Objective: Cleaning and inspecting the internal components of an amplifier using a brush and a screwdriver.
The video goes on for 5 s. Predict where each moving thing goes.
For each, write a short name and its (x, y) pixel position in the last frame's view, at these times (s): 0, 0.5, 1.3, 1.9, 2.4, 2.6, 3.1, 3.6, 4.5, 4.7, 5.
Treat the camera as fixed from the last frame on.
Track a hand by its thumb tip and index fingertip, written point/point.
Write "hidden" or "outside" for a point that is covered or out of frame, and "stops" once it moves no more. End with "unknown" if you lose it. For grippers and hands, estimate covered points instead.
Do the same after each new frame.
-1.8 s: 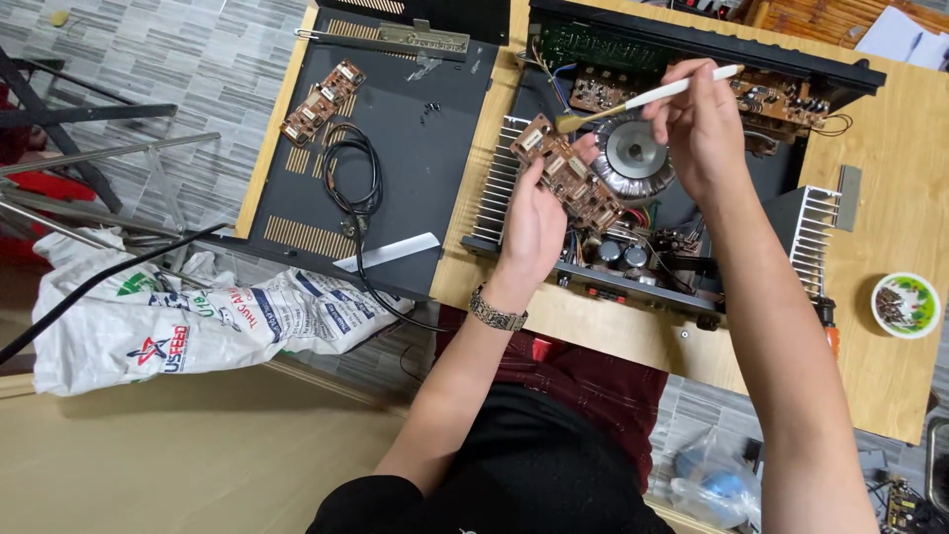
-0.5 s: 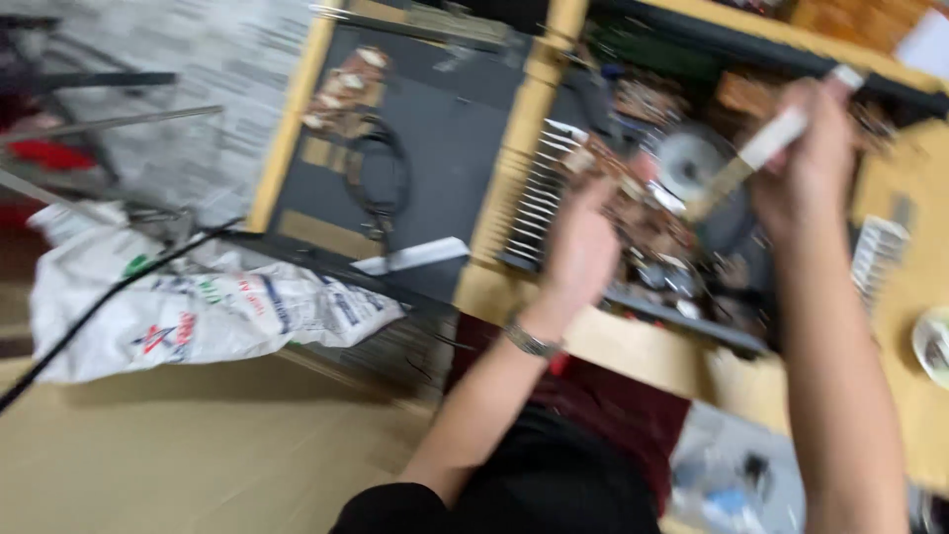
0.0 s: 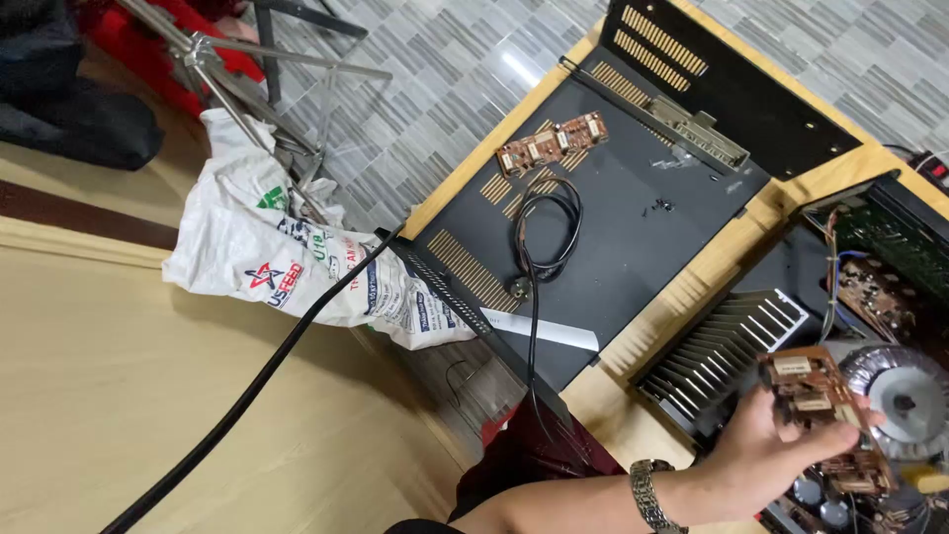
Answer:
white-handled brush with yellow bristles: hidden hidden outside outside (891, 370) (875, 365) (864, 357) (864, 358) (843, 373) stops
long brown circuit board: (824, 421) (829, 418) (940, 469) (789, 317) (759, 310) (750, 315) (739, 322) (740, 321) (732, 325) (743, 334) (742, 333)
left hand: (849, 430)/(843, 389) (848, 424)/(813, 361) outside (823, 324)/(814, 247) (791, 282)/(783, 251) (782, 287)/(772, 261) (775, 296)/(768, 265) (774, 296)/(773, 259) (761, 304)/(791, 263) (770, 314)/(799, 284) (771, 314)/(802, 286)

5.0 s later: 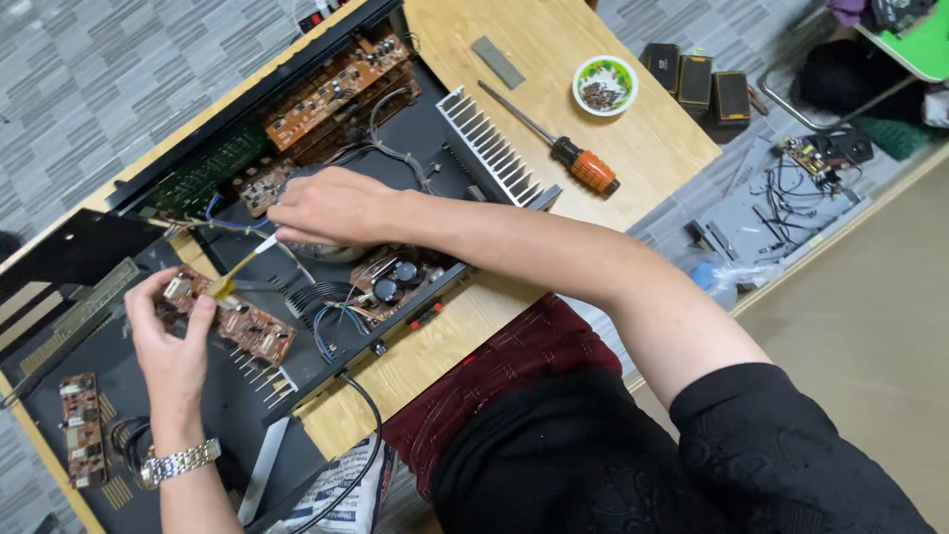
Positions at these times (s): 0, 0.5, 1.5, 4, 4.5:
white-handled brush with yellow bristles: (268, 242) (266, 244) (268, 232) (141, 475) (132, 488)
long brown circuit board: (230, 316) (224, 317) (229, 305) (270, 294) (270, 294)
left hand: (205, 297)/(177, 273) (202, 298)/(174, 271) (156, 297)/(146, 282) (126, 527)/(147, 523) outside

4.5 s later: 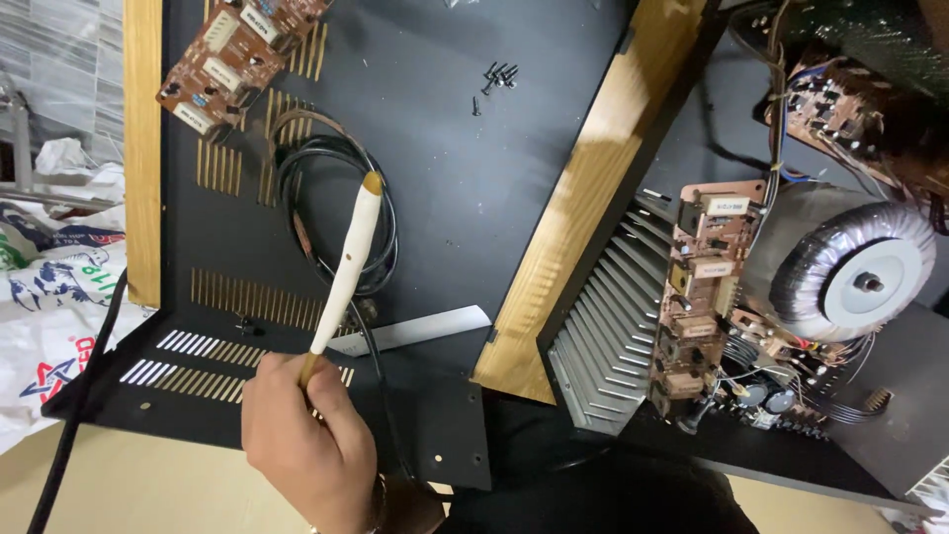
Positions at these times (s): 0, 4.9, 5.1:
white-handled brush with yellow bristles: (340, 294) (479, 332) (650, 492)
left hand: (304, 364)/(327, 380) (433, 393)/(427, 409) (579, 474)/(535, 493)
right hand: (799, 62)/(807, 65) (671, 438)/(834, 353) (716, 526)/(766, 468)

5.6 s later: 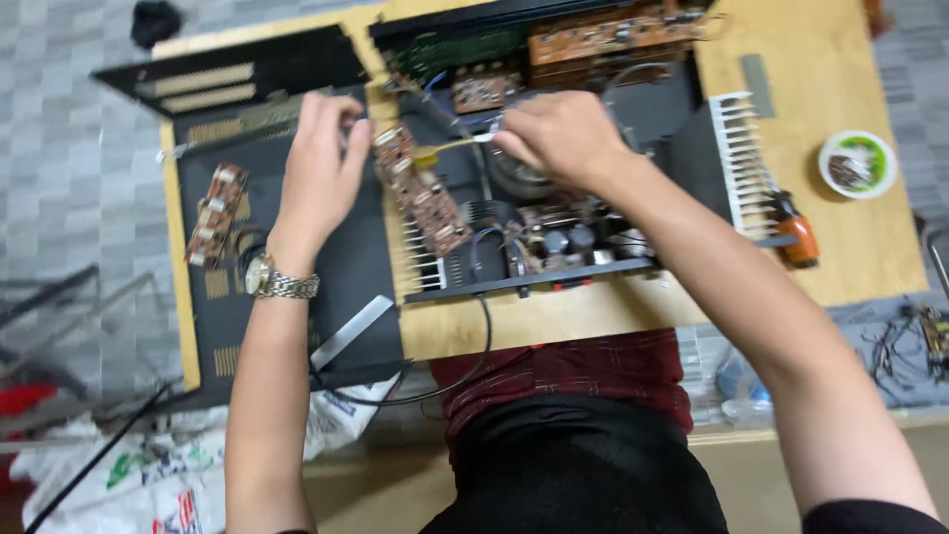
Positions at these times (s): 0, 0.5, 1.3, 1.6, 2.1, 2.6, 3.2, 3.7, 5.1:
white-handled brush with yellow bristles: (486, 138) (468, 155) (463, 153) (464, 148) (469, 158) (458, 132) (460, 142) (479, 118) (472, 109)
long brown circuit board: (421, 190) (427, 197) (433, 195) (435, 191) (431, 192) (423, 200) (425, 210) (410, 205) (403, 212)
left hand: (363, 126)/(361, 123) (390, 157)/(386, 138) (397, 151)/(393, 128) (393, 150)/(390, 126) (385, 151)/(383, 128) (372, 152)/(377, 129) (397, 161)/(386, 131) (410, 163)/(392, 130) (399, 162)/(378, 134)
right hand: (493, 135)/(524, 139) (482, 151)/(502, 153) (475, 150)/(492, 149) (479, 149)/(497, 146) (474, 157)/(499, 152) (462, 137)/(483, 131) (483, 145)/(502, 151) (496, 124)/(522, 121) (483, 111)/(507, 118)

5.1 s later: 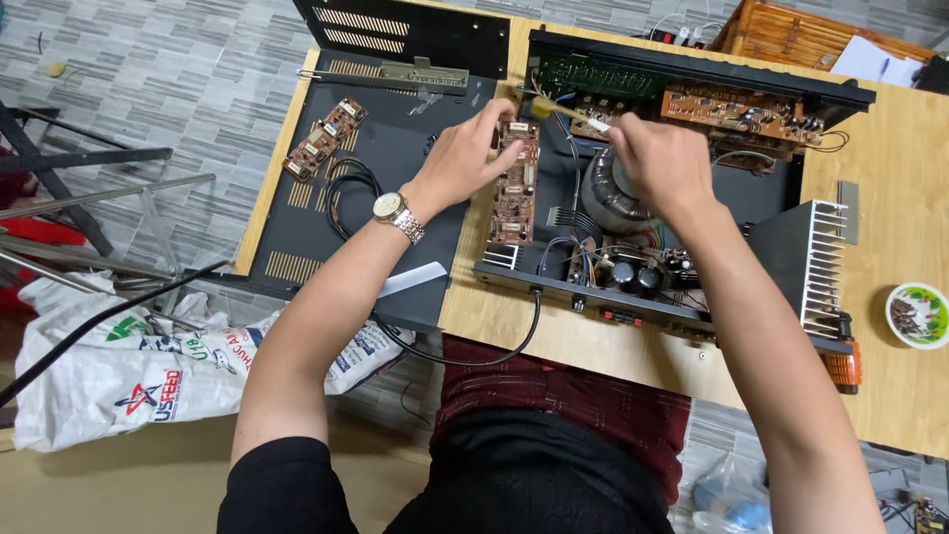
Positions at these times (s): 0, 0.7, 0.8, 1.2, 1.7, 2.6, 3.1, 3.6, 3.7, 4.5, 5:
white-handled brush with yellow bristles: (599, 126) (607, 122) (602, 124) (590, 134) (585, 141) (565, 141) (571, 142) (578, 135) (578, 133) (567, 138) (563, 136)
long brown circuit board: (515, 184) (515, 180) (509, 181) (513, 189) (515, 189) (489, 197) (490, 193) stops
left hand: (521, 144)/(513, 114) (526, 148)/(512, 119) (525, 141)/(513, 118) (524, 143)/(514, 127) (525, 140)/(523, 131) (507, 138)/(506, 132) (505, 136)/(506, 131) (505, 130)/(503, 123) stops
right hand: (608, 131)/(626, 146) (619, 127)/(637, 140) (615, 129)/(631, 138) (604, 138)/(624, 145) (598, 146)/(618, 154) (574, 145)/(588, 141) (579, 147)/(592, 146) (586, 141)/(603, 140) (586, 140)/(603, 141) (575, 143)/(585, 144) (573, 139)/(586, 143)

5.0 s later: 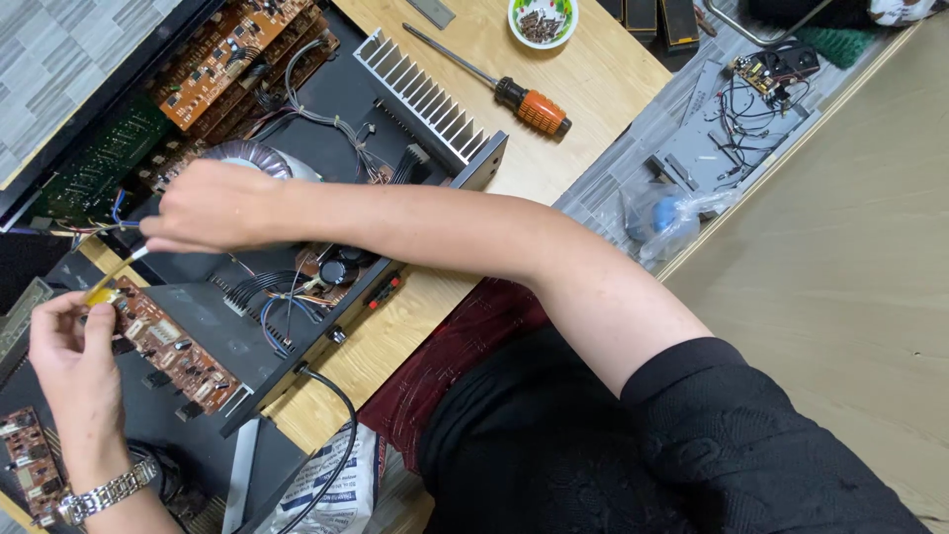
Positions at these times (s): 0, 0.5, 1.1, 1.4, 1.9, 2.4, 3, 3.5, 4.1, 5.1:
white-handled brush with yellow bristles: (139, 252) (143, 244) (142, 246) (141, 243) (148, 234) (146, 239) (137, 241) (152, 223) (164, 204) (161, 210)
long brown circuit board: (171, 349) (172, 346) (169, 346) (168, 347) (168, 350) (171, 348) (176, 340) (188, 326) (190, 315) (173, 331)
left hand: (101, 305)/(87, 297) (101, 303)/(87, 296) (101, 303)/(86, 297) (100, 303)/(82, 295) (101, 303)/(92, 294) (100, 299)/(78, 289) (105, 299)/(90, 293) (124, 292)/(106, 286) (123, 284)/(104, 275) (103, 302)/(91, 301)
right hand: (148, 245)/(173, 224) (150, 237)/(170, 219) (149, 240)/(173, 221) (139, 241)/(177, 218) (153, 224)/(169, 208) (144, 234)/(175, 214) (145, 236)/(169, 214) (149, 208)/(185, 196) (168, 188)/(209, 174) (169, 197)/(206, 185)

